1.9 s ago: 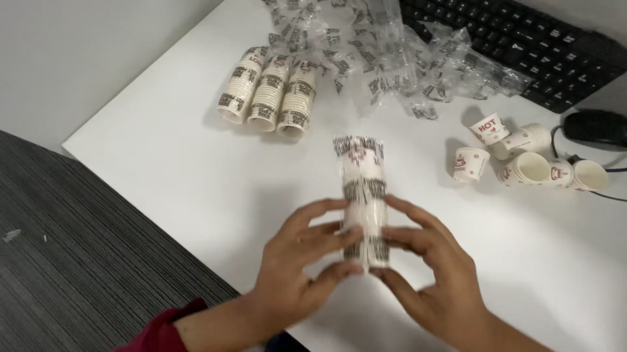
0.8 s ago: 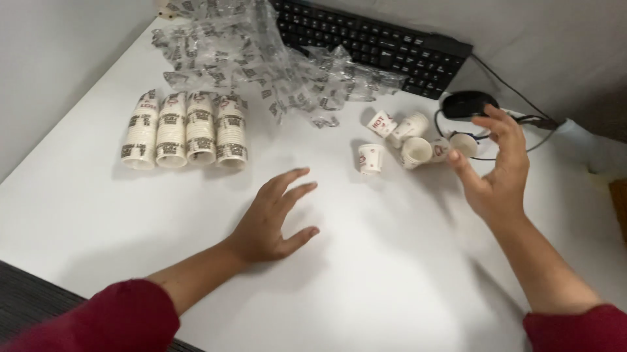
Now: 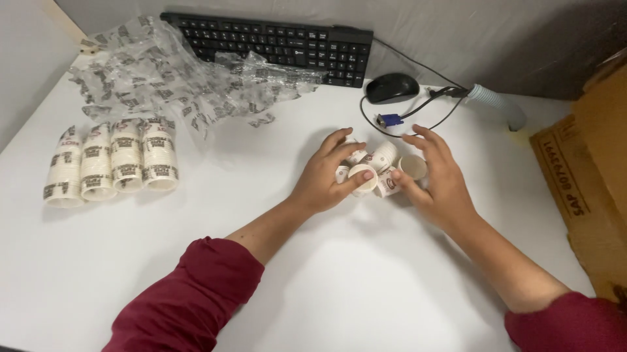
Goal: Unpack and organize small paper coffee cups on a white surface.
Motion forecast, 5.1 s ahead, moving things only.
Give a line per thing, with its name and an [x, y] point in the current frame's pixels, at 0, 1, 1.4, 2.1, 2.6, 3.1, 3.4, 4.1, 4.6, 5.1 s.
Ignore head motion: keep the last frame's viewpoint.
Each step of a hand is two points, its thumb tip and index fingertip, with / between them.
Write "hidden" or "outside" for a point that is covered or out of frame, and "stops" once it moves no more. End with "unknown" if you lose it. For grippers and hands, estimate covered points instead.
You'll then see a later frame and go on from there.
white paper cup with red print: [409, 168] [424, 207] [390, 246] [383, 220] [397, 228] [386, 253] [389, 250] [387, 261] [375, 235] [374, 233]
white paper cup with red print: [413, 167] [442, 206] [409, 246] [452, 207] [445, 215] [429, 240] [426, 234] [412, 238] [404, 225] [420, 226]
white paper cup with red print: [342, 175] [333, 191] stops
white paper cup with red print: [388, 182] [392, 195] stops
white paper cup with red print: [362, 179] [363, 188] stops
left hand: [372, 175]/[363, 148] [394, 243]/[400, 207] [397, 261]/[406, 223] [394, 240]/[406, 210] [400, 253]/[384, 237] [390, 281]/[392, 263] [395, 272]/[392, 249] [396, 279]/[395, 247] [387, 255]/[382, 229] [378, 251]/[378, 240]
right hand: [389, 175]/[400, 139] [441, 212]/[432, 205] [411, 260]/[411, 258] [472, 196]/[453, 206] [469, 201]/[450, 212] [449, 232]/[438, 229] [446, 228]/[437, 226] [405, 257]/[411, 226] [392, 235]/[399, 214] [415, 234]/[416, 215]

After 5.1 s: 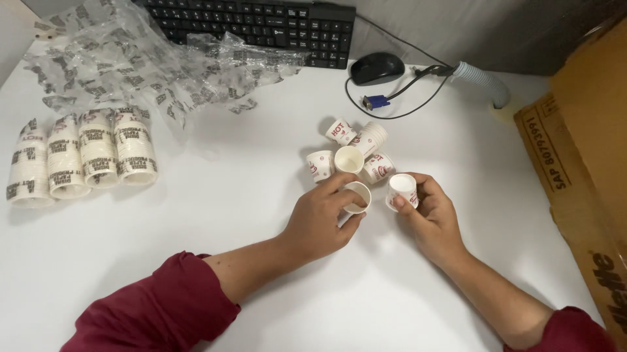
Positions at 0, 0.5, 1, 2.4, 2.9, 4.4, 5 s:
white paper cup with red print: [355, 198] [346, 200] [346, 200] [340, 327] [329, 346] stops
white paper cup with red print: [402, 192] [407, 227] [422, 155] [411, 265] [429, 334] [421, 253] outside
white paper cup with red print: [320, 165] [320, 165] [313, 164] [326, 273] [325, 287] [321, 286] [317, 299]
white paper cup with red HOT print: [341, 131] [341, 131] [330, 125] [335, 240] [332, 256] [336, 263] [332, 264]
short stack of nested paper cups: [369, 139] [369, 139] [369, 139] [365, 251] [365, 282] stops
white paper cup with red print: [378, 167] [378, 167] [378, 167] [389, 306] outside stops
white paper cup with red print: [349, 161] [349, 161] [349, 161] [359, 289] [360, 321] stops
left hand: [360, 217]/[360, 206] [372, 243]/[359, 228] [327, 141]/[319, 108] [352, 302]/[346, 240] [330, 343]/[306, 273] [347, 308]/[351, 253] outside
right hand: [397, 199]/[397, 182] [406, 237]/[407, 212] [431, 155]/[424, 134] [423, 272]/[414, 243] [437, 348]/[435, 308] [440, 251]/[419, 238] outside

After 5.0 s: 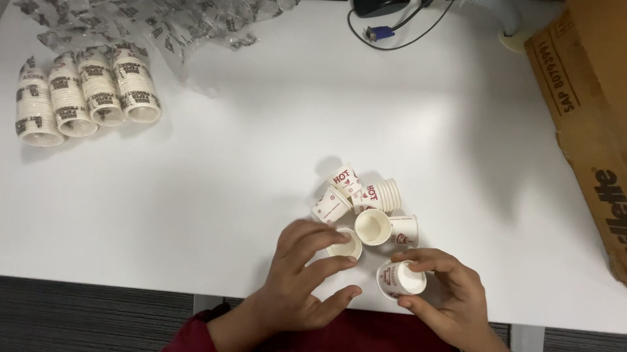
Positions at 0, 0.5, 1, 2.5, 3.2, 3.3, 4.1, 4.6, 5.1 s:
white paper cup with red print: [402, 280] [383, 283] [379, 271] [368, 273] stops
white paper cup with red print: [372, 227] [372, 227] [372, 227] [372, 227] [385, 230] [388, 229] [389, 232] [385, 231] [384, 229]
left hand: [359, 287]/[351, 263] [375, 315]/[363, 292] [367, 291]/[364, 269] [357, 274]/[362, 254] [374, 298]/[373, 248] [374, 302]/[377, 251] [381, 303]/[375, 245] [381, 305]/[374, 244] [375, 298]/[373, 252]
right hand: [399, 300]/[410, 268] [382, 304]/[392, 274] [376, 295]/[386, 267] [398, 261]/[406, 239] [408, 249]/[408, 238] [411, 246]/[412, 238] [399, 251]/[397, 242] [395, 252]/[396, 246] [411, 244]/[407, 246]

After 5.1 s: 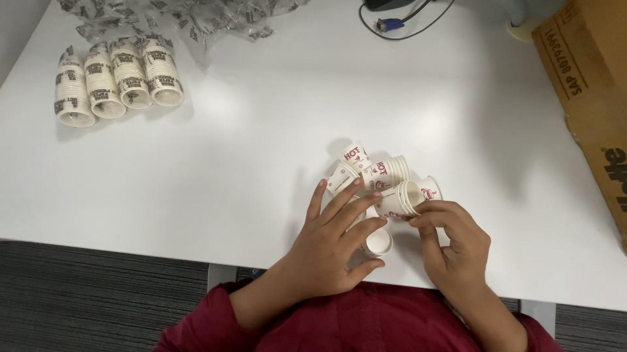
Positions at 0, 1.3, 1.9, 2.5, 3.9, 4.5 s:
white paper cup with red print: hidden [360, 221] [384, 237] [400, 223] [380, 232] [375, 240]
white paper cup with red print: [394, 201] [386, 188] stops
white paper cup with red print: [405, 198] hidden hidden hidden hidden [391, 189]
left hand: [384, 268]/[383, 223] [348, 233]/[355, 224] [368, 249]/[356, 214] [383, 252]/[384, 231] [374, 236]/[378, 230] [367, 233]/[368, 200]
right hand: [420, 218]/[416, 219] [395, 243]/[415, 221] [397, 258]/[414, 233] [401, 244]/[428, 214] [382, 254]/[384, 230] [402, 209]/[394, 195]

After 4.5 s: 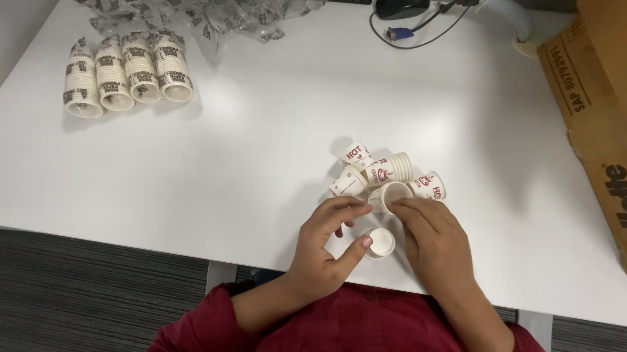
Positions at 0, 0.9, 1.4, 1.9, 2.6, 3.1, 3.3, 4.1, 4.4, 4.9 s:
white paper cup with red print: [388, 198] [360, 219] [370, 223] [369, 225] [377, 235] [386, 252] [389, 248] [414, 235] [406, 236] [393, 242]
white paper cup with red print: [395, 198] [401, 214] [397, 211] [392, 200] stops
left hand: [368, 240]/[370, 208] [353, 231]/[354, 202] [362, 232]/[367, 208] [361, 236]/[367, 208] [375, 256]/[365, 220] [373, 266]/[378, 240] [373, 263]/[374, 222] [383, 277]/[383, 219] [375, 271]/[386, 232] [374, 259]/[378, 241]
right hand: [402, 218]/[395, 204] [421, 218]/[424, 199] [413, 221]/[414, 209] [397, 228]/[418, 216] [381, 267]/[399, 231] [388, 277]/[411, 245] [386, 271]/[410, 234] [400, 252]/[438, 238] [398, 258]/[430, 233] [393, 259]/[400, 225]

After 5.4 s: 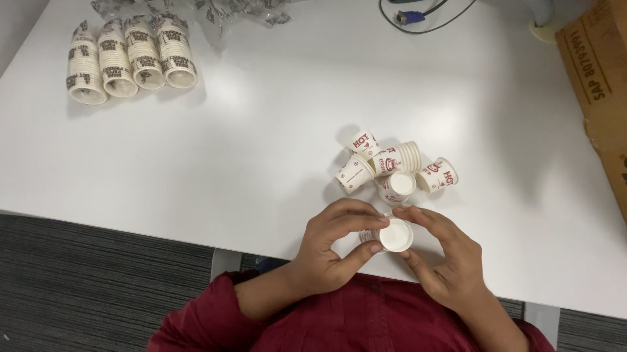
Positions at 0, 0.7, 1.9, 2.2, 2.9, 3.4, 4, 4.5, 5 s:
white paper cup with red print: [355, 172] [355, 172] [355, 172] [355, 172] [355, 172] [355, 172] [346, 164] [329, 153] [329, 153]
white paper cup with red print: [395, 236] [389, 235] [382, 237] stops
white paper cup with red print: [399, 187] [399, 187] [397, 185] [404, 186] [411, 195] [455, 188] [453, 198] [449, 211] [447, 202]
white paper cup with red print: hidden hidden hidden [387, 184] [387, 191] [404, 193] [389, 186] [413, 198] [413, 198]
left hand: [381, 247]/[386, 225] [382, 238]/[384, 228] [381, 241]/[387, 197] [366, 237]/[381, 191] [355, 242]/[384, 209] [351, 232]/[382, 202] [378, 227]/[372, 184] [386, 243]/[382, 205] [378, 245]/[384, 198]
right hand: [398, 247]/[412, 210] [395, 252]/[394, 226] [396, 239]/[388, 202] [408, 246]/[394, 199] [416, 270]/[408, 212] [438, 249]/[450, 201] [432, 237]/[457, 207] [429, 229]/[459, 212] [424, 230]/[458, 206]

